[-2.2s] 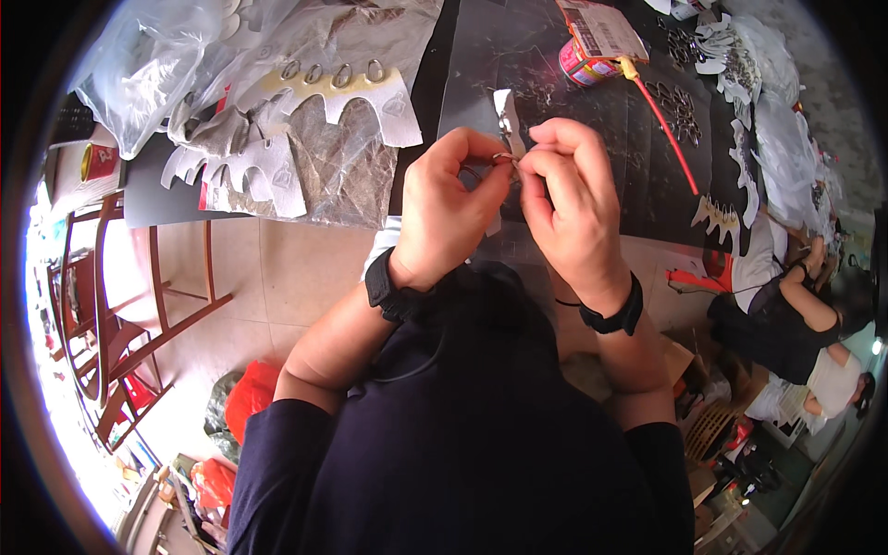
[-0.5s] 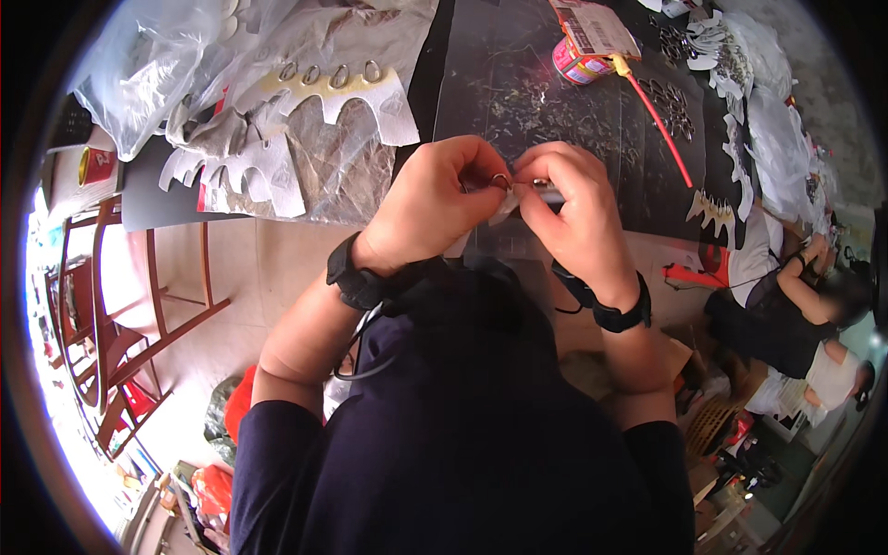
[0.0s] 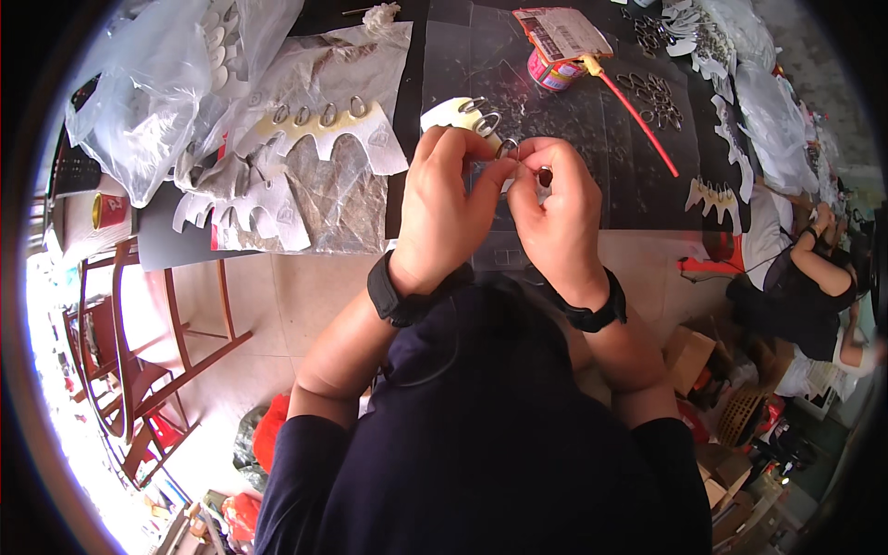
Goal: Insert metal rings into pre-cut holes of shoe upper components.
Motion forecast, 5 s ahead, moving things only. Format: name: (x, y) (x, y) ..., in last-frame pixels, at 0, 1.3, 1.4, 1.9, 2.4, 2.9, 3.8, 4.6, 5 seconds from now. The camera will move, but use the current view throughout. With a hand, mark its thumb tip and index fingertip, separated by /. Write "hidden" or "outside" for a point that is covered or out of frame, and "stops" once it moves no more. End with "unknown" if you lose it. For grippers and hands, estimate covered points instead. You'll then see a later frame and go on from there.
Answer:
white scalloped shoe upper piece with metal rings: (497, 147) (511, 190) (511, 191) (512, 214) (510, 218) (511, 221) (515, 223) (512, 165) (504, 190)
left hand: (497, 165)/(485, 156) (498, 193)/(494, 186) (498, 193)/(494, 186) (499, 200)/(500, 185) (490, 205)/(494, 195) (494, 209)/(495, 195) (503, 213)/(511, 202) (489, 171)/(489, 179) (467, 198)/(450, 187)
right hand: (519, 168)/(530, 163) (543, 210)/(546, 207) (543, 208)/(546, 205) (542, 208)/(539, 206) (535, 199)/(535, 197) (541, 202)/(540, 200) (549, 203)/(548, 208) (575, 161)/(604, 105) (528, 199)/(514, 142)

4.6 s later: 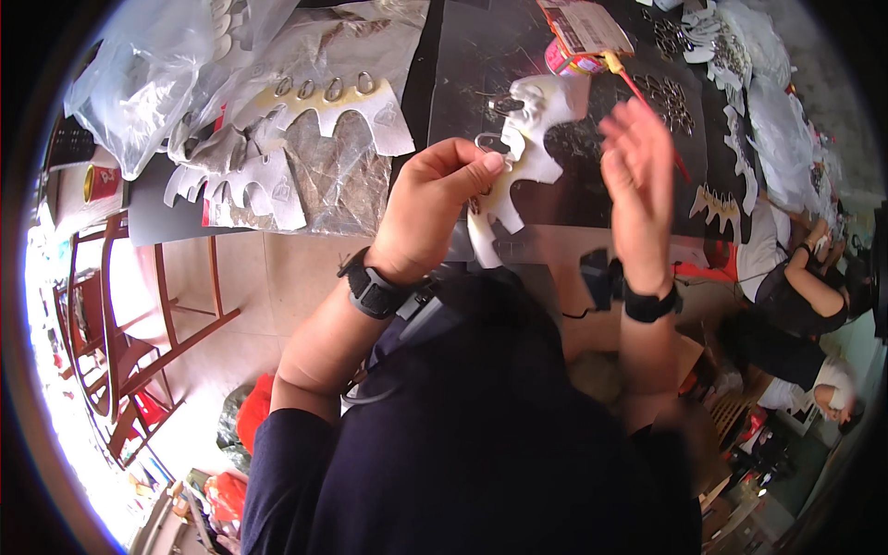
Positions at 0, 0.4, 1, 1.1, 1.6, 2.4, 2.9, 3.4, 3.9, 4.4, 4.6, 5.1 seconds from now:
white scalloped shoe upper piece with metal rings: (523, 155) (511, 181) (532, 153) (535, 154) (529, 149) (526, 149) (525, 149) (526, 148) (524, 146) (527, 149) stops
left hand: (499, 159)/(498, 169) (473, 186)/(455, 173) (498, 168)/(515, 142) (499, 169)/(516, 141) (498, 167)/(516, 144) (510, 148)/(506, 140) (509, 145)/(503, 139) (510, 141)/(500, 132) (508, 140)/(497, 132) (511, 142)/(520, 136) (511, 142)/(520, 134) (513, 146)/(517, 145)
right hand: (590, 158)/(622, 103) (535, 192)/(526, 132) (574, 164)/(563, 155) (586, 158)/(573, 147) (540, 162)/(540, 150) (537, 162)/(544, 158) (537, 162)/(548, 162) (532, 162)/(533, 151) (530, 162)/(528, 148) (530, 162)/(530, 147) (527, 160)/(531, 144) (533, 163)/(538, 149)

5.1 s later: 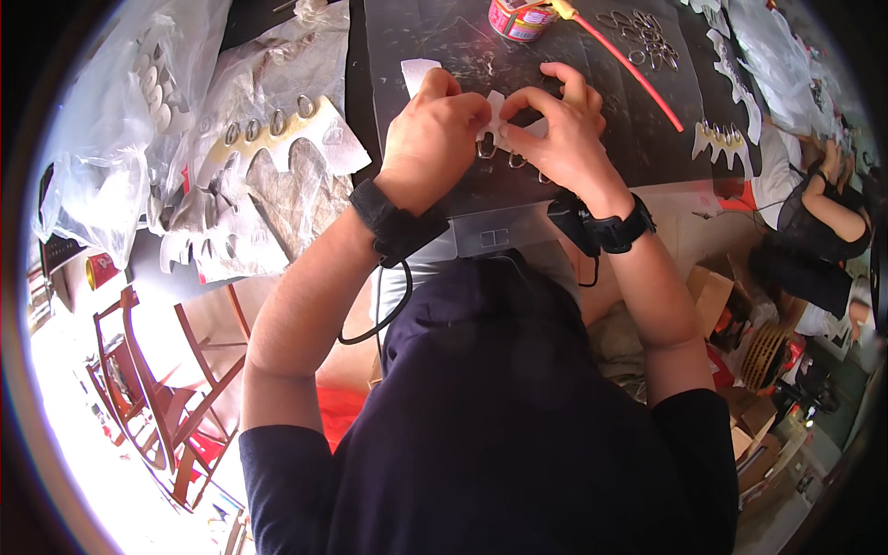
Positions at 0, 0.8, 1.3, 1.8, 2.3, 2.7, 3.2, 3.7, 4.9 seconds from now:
white scalloped shoe upper piece with metal rings: (497, 125) (503, 114) (467, 101) (500, 115) (492, 120) (479, 117) (500, 133) (470, 109) (399, 110)
left hand: (478, 121)/(482, 118) (484, 125)/(484, 120) (455, 108)/(457, 101) (475, 114)/(480, 106) (459, 109)/(457, 88) (419, 132)/(402, 97) (438, 91)/(413, 45) (452, 125)/(448, 117) (375, 161)/(388, 102)
right hand: (506, 133)/(508, 117) (510, 134)/(512, 123) (481, 114)/(485, 98) (513, 107)/(506, 101) (504, 118)/(493, 113) (502, 128)/(494, 119) (491, 119)/(495, 102) (478, 99)/(458, 101) (427, 140)/(435, 83)

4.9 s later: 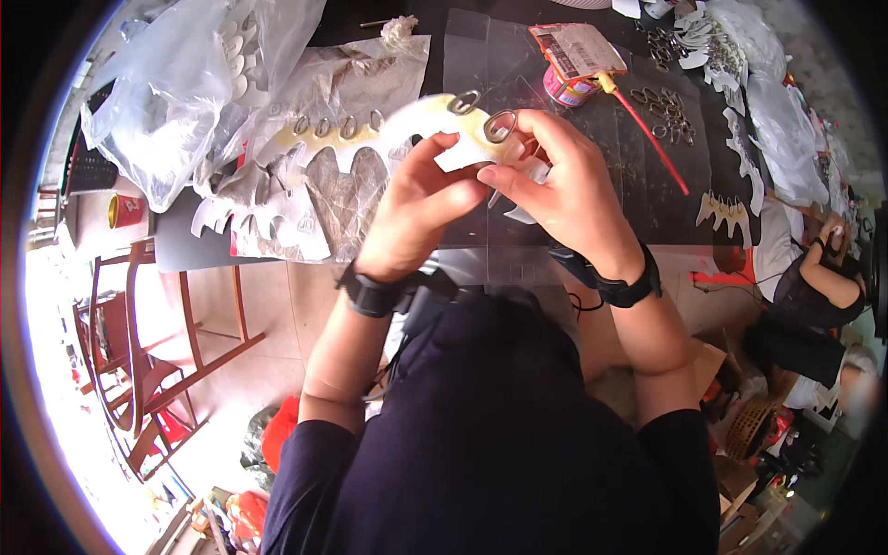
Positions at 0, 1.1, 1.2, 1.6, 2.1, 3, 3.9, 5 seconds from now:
white scalloped shoe upper piece with metal rings: (475, 144) (472, 163) (476, 165) (500, 180) (503, 186) (509, 174) (504, 177) (500, 223)
left hand: (454, 178)/(465, 136) (481, 156)/(458, 133) (481, 160)/(458, 134) (473, 210)/(473, 136) (493, 154)/(502, 162) (497, 175)/(490, 173) (489, 185)/(482, 179) (489, 210)/(488, 203)
right hand: (490, 174)/(505, 129) (498, 159)/(506, 141) (500, 158)/(507, 141) (524, 163)/(532, 155) (514, 168)/(520, 156) (512, 180)/(518, 172) (519, 179)/(525, 174) (524, 204)/(523, 193)

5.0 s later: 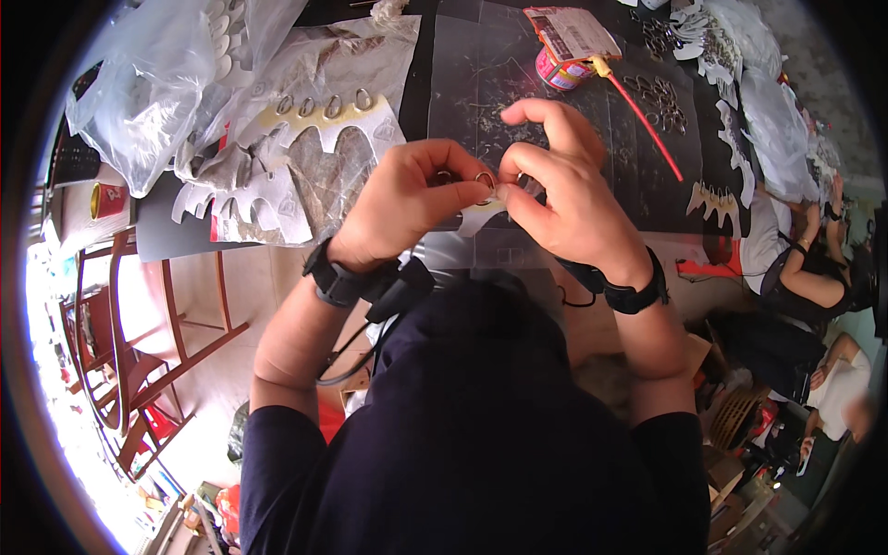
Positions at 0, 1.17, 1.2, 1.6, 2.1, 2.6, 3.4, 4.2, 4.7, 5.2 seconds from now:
white scalloped shoe upper piece with metal rings: (488, 207) (515, 165) (515, 164) (516, 158) (517, 152) (519, 159) (520, 159) (523, 157) (522, 159) (520, 175)
left hand: (477, 194)/(476, 186) (507, 143)/(498, 144) (510, 141)/(498, 143) (491, 134)/(488, 135) (495, 132)/(495, 130) (501, 143)/(496, 136) (516, 144)/(505, 126) (504, 138)/(496, 143) (507, 139)/(496, 142) (504, 159)/(495, 153)
right hand: (514, 188)/(513, 176) (520, 144)/(522, 150) (519, 147)/(523, 154) (525, 139)/(521, 141) (532, 134)/(530, 137) (525, 149)/(530, 150) (527, 143)/(534, 146) (541, 159)/(545, 157) (542, 160)/(548, 157) (543, 170)/(547, 169)

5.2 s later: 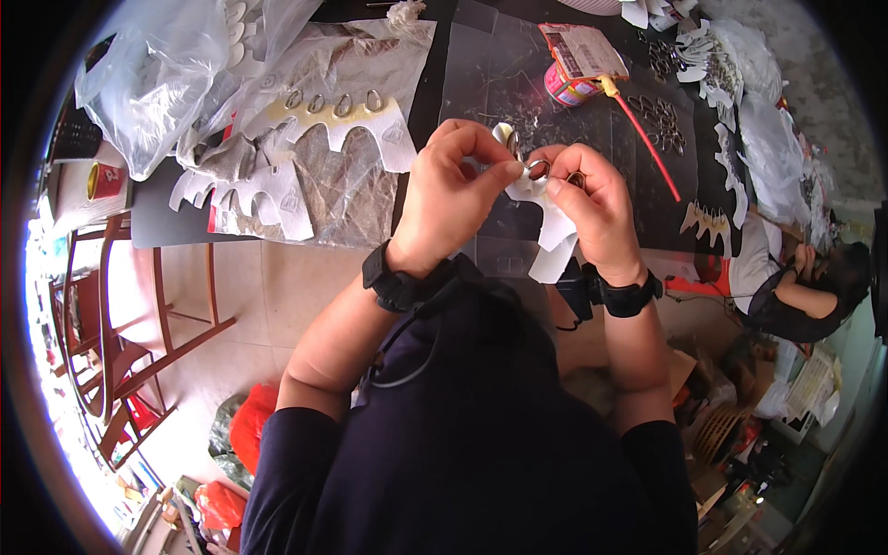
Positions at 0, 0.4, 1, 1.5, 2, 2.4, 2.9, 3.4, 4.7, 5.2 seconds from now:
white scalloped shoe upper piece with metal rings: (526, 187) (518, 201) (515, 191) (514, 189) (515, 191) (514, 194) (511, 199) (508, 207) (482, 190) (493, 189)
left hand: (510, 171)/(502, 164) (507, 180)/(503, 157) (490, 168)/(491, 163) (496, 167)/(487, 161) (499, 175)/(491, 166) (497, 175)/(490, 159) (495, 176)/(480, 146) (494, 188)/(485, 156) (469, 166)/(488, 156) (487, 196)/(493, 183)
right hand: (549, 184)/(552, 184) (550, 192)/(548, 193) (536, 181)/(536, 186) (536, 180)/(543, 178) (537, 184)/(544, 185) (537, 188)/(542, 186) (532, 191)/(539, 189) (533, 201)/(540, 200) (538, 247)/(544, 228) (514, 189)/(508, 171)

